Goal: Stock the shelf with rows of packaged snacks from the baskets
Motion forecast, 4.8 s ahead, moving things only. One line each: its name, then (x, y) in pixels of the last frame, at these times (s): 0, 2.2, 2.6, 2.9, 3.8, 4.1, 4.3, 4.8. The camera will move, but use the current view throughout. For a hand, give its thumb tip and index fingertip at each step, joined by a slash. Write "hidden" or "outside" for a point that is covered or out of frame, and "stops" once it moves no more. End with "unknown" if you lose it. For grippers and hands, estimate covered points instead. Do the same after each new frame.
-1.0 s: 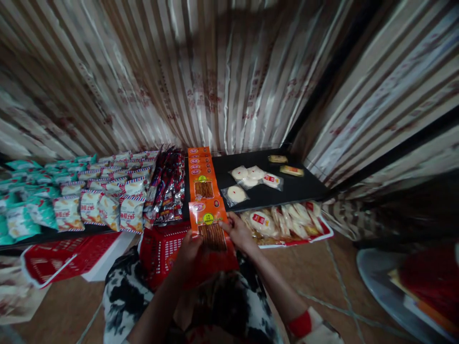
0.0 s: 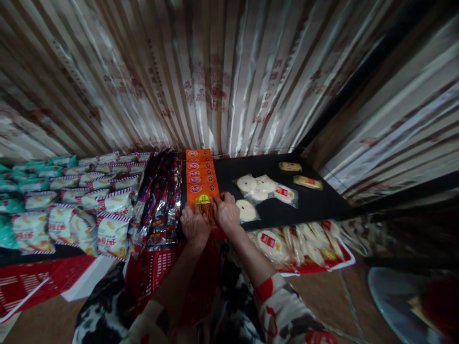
orange snack packet: (206, 212) (198, 188) stops
orange snack packet: hidden (181, 307) (189, 339) (209, 279) (208, 221) stops
left hand: (202, 215)/(195, 205) (173, 292)/(178, 282) (180, 338)/(188, 313) (200, 270)/(194, 249) (202, 218)/(199, 205) (209, 215)/(206, 204) (212, 219)/(207, 205) (215, 220)/(206, 204)
right hand: (213, 203)/(213, 198) (184, 284)/(186, 271) (199, 306)/(200, 297) (220, 252)/(221, 246) (216, 209)/(217, 199) (217, 208)/(216, 200) (216, 200)/(216, 190) (210, 196)/(212, 186)

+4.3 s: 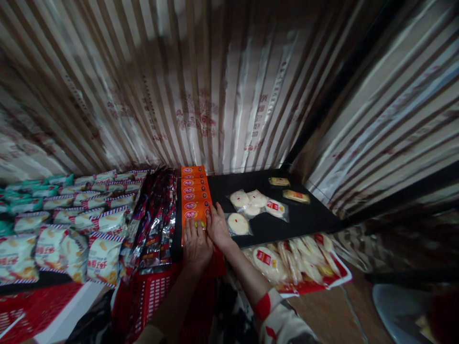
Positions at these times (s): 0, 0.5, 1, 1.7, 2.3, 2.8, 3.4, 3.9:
right hand: (210, 216)/(210, 206) (204, 212)/(207, 202) (204, 208)/(206, 197) (195, 203)/(196, 194) (185, 189)/(185, 182) (198, 188)/(202, 182) (194, 187)/(199, 182) (204, 188)/(205, 180)

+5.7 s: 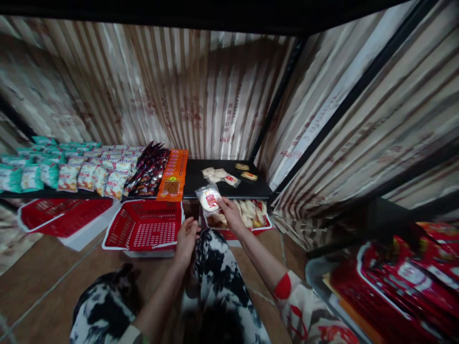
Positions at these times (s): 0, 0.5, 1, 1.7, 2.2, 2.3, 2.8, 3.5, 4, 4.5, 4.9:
round rice cracker packet: (209, 199) (238, 237) (266, 235) (248, 222) (228, 187) (221, 182) (203, 159) (197, 156) stops
left hand: (197, 223)/(195, 219) (241, 249)/(234, 245) (269, 246)/(260, 243) (250, 231)/(244, 230) (226, 192)/(222, 191) (216, 185)/(213, 185) (202, 165)/(199, 160) (199, 162)/(198, 159) (207, 167)/(206, 167) (211, 170)/(209, 170) (204, 169)/(203, 167)
right hand: (218, 199)/(214, 202) (246, 234)/(242, 238) (276, 233)/(269, 237) (259, 222)/(254, 226) (235, 189)/(232, 192) (225, 183)/(225, 187) (207, 161)/(207, 160) (200, 159)/(201, 160) (214, 161)/(213, 161) (213, 169)/(211, 165) (209, 169)/(209, 166)

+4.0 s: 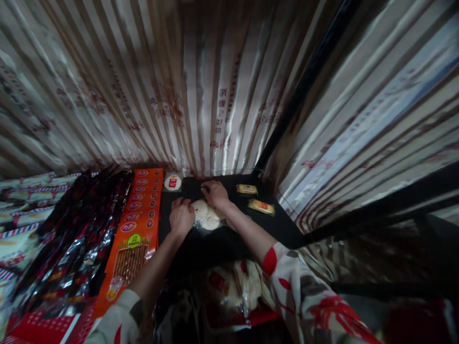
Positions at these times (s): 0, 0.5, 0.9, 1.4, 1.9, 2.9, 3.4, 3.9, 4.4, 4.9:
round rice cracker packet: (200, 207) (200, 211) (185, 215) (185, 220) (178, 194) (172, 189) stops
round rice cracker packet: (217, 210) (217, 210) (217, 210) (217, 210) (217, 210) (213, 216) (209, 222) (196, 216) (182, 210) (173, 200)
left hand: (191, 207)/(190, 201) (199, 216)/(196, 212) (185, 220)/(184, 213) (184, 218)/(183, 209) (173, 209)/(175, 197) (208, 228)/(208, 214) (204, 224)/(205, 218) (185, 216)/(178, 211) (174, 208)/(173, 198) (167, 202)/(164, 189)
right hand: (202, 191)/(201, 188) (202, 215)/(197, 204) (196, 215)/(194, 205) (185, 215)/(176, 200) (185, 192)/(183, 191) (221, 206)/(220, 200) (216, 226)/(209, 214) (202, 215)/(201, 217) (188, 205)/(190, 199) (179, 195)/(181, 191)

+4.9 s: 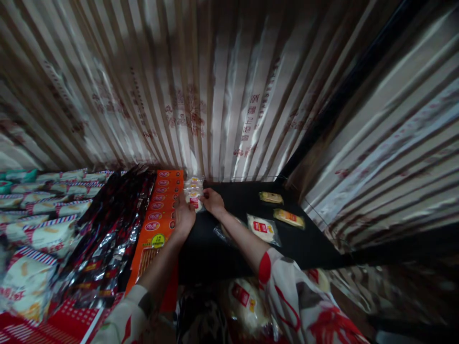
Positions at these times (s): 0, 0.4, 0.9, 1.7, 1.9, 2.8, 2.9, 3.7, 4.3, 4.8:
round rice cracker packet: (224, 232) (224, 232) (227, 227) (218, 239) (217, 236) (192, 212) stops
round rice cracker packet: (263, 228) (263, 228) (263, 228) (263, 228) (263, 228) (263, 228) (263, 228) (244, 250) (216, 241) (193, 224)
left hand: (188, 204)/(185, 191) (190, 208)/(192, 199) (233, 252)/(231, 231) (208, 237)/(205, 227) (208, 241)/(204, 231) (194, 227)/(197, 213) (194, 228)/(196, 213) (245, 260)/(237, 240) (215, 254)/(207, 244) (195, 243)/(196, 226)
right hand: (199, 198)/(201, 195) (199, 198)/(202, 193) (235, 231)/(227, 226) (230, 249)/(225, 246) (226, 243)/(225, 242) (199, 212)/(202, 206) (202, 212)/(204, 205) (255, 264)/(248, 255) (227, 252)/(224, 249) (201, 226)/(203, 222)

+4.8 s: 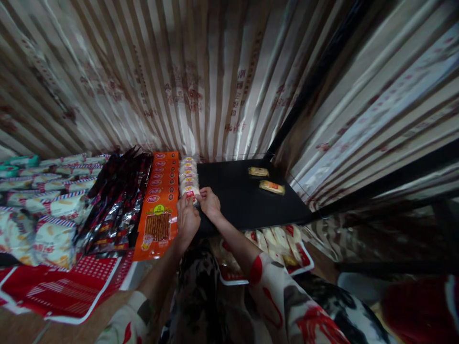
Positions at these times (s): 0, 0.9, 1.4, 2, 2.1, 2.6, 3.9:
round rice cracker packet: hidden hidden (282, 244) (282, 244) (281, 246) (283, 248) (203, 209)
left hand: (193, 209)/(193, 196) (248, 265)/(251, 257) (260, 278)/(260, 265) (259, 284)/(261, 272) (260, 284)/(262, 271) (258, 284)/(259, 273) (202, 221)/(198, 207)
right hand: (198, 196)/(200, 194) (260, 252)/(266, 245) (270, 268)/(265, 264) (266, 261)/(266, 251) (269, 259)/(268, 252) (300, 259)/(292, 249) (208, 208)/(208, 207)

